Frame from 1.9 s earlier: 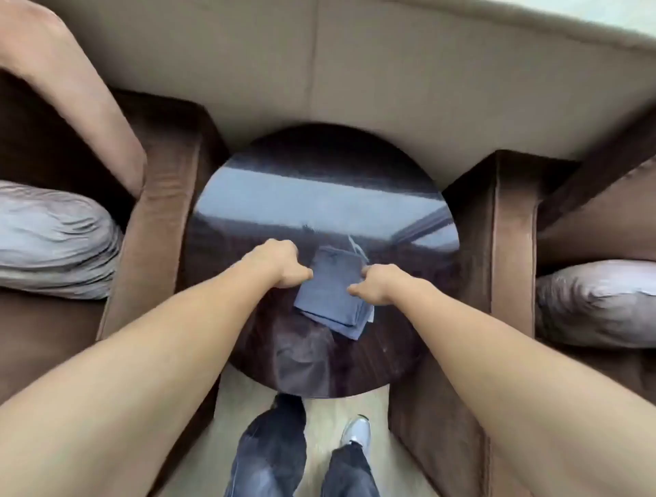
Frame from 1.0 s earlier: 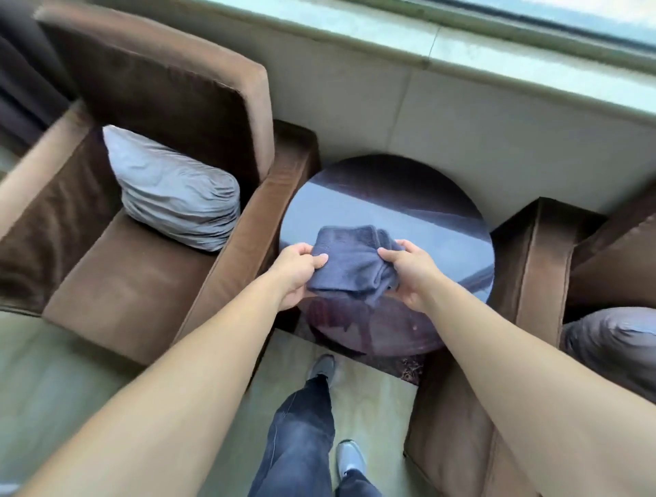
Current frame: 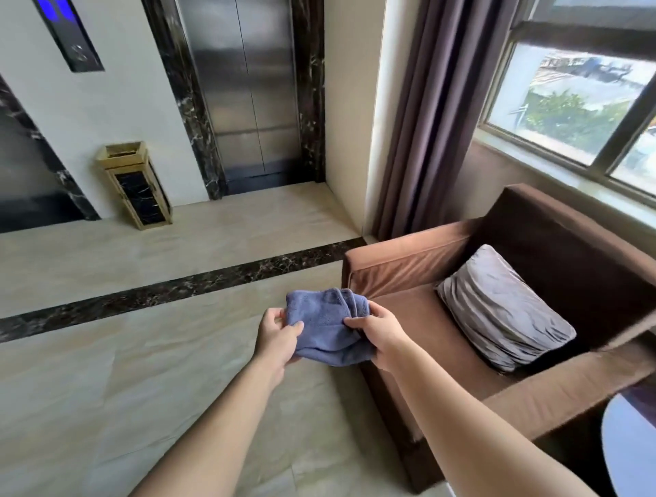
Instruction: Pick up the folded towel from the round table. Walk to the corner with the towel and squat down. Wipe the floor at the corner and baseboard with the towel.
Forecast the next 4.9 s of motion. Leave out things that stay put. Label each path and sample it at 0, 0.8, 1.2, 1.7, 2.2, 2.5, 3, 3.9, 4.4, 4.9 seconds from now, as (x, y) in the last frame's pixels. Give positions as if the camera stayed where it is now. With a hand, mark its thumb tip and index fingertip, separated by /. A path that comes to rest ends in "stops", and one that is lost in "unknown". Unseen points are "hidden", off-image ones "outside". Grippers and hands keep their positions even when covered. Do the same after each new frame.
folded blue-gray towel: (328, 326) (290, 200) (306, 171) (319, 154) (333, 194) (344, 225) (342, 219) (331, 201) (327, 195) (325, 191)
left hand: (299, 321)/(291, 314) (276, 204)/(270, 198) (296, 173)/(292, 169) (312, 156)/(310, 153) (327, 197)/(327, 192) (341, 230)/(341, 228) (333, 215)/(330, 212) (320, 202)/(317, 198) (315, 194)/(309, 192) (314, 194)/(308, 192)
right hand: (343, 325)/(342, 308) (301, 200)/(301, 195) (315, 171)/(316, 169) (327, 155)/(329, 156) (339, 196)/(340, 196) (350, 225)/(352, 223) (336, 222)/(338, 219) (324, 204)/(326, 200) (321, 198)/(323, 195) (321, 195)/(320, 192)

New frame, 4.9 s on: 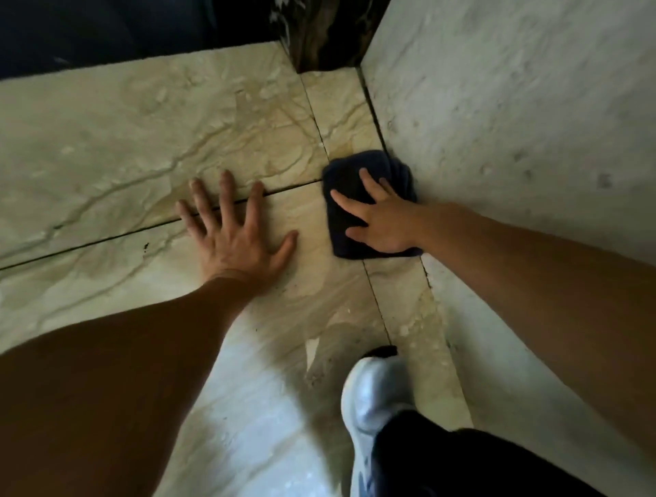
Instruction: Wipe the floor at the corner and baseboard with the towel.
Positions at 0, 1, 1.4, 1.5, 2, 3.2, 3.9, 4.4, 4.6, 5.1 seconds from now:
folded blue-gray towel: (371, 204) (357, 190) (347, 170) (348, 175) (333, 181) outside (194, 2) outside (209, 30) (253, 85)
left hand: (297, 229)/(254, 183) (291, 229)/(252, 183) (292, 227)/(251, 180) (292, 225)/(251, 179) (247, 182)/(208, 139) (167, 94)/(114, 64) stops
right hand: (343, 229)/(332, 187) (312, 239)/(319, 184) (317, 194)/(309, 165) (312, 199)/(304, 169) (300, 197)/(289, 177) outside (158, 8)/outside outside (173, 44)/(160, 0) (223, 102)/(211, 60)

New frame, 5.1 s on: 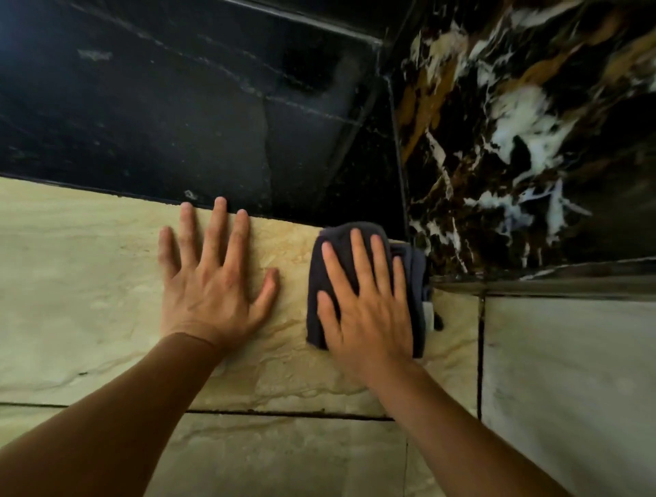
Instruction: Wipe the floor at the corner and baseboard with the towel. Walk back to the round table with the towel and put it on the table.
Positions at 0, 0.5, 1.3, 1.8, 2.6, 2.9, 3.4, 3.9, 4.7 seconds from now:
folded blue-gray towel: (366, 290) (368, 374) outside outside outside hidden hidden hidden hidden
left hand: (274, 268)/(238, 211) (277, 271)/(241, 212) (320, 338)/(276, 275) outside/(348, 488) outside unknown
right hand: (326, 293)/(334, 245) (324, 379)/(333, 326) outside/(384, 468) outside outside unknown

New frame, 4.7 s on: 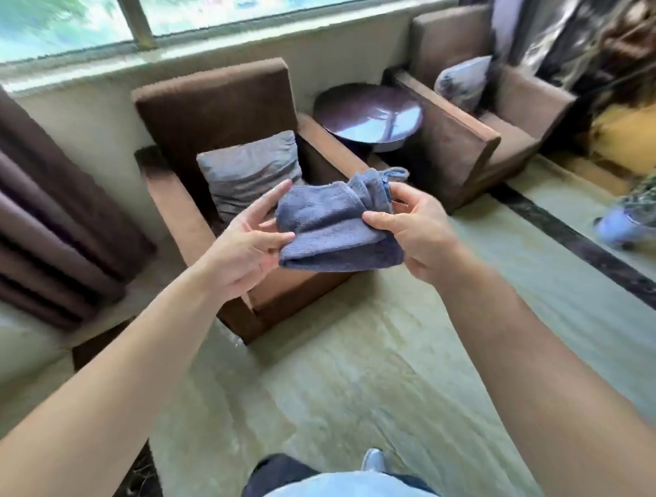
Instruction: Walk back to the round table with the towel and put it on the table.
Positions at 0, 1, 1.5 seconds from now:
folded blue-gray towel: (339, 223) (434, 78) (406, 67)
left hand: (295, 242)/(294, 187) (417, 79)/(417, 66) (398, 70)/(392, 61)
right hand: (364, 224)/(364, 194) (447, 79)/(444, 73) (415, 64)/(407, 61)

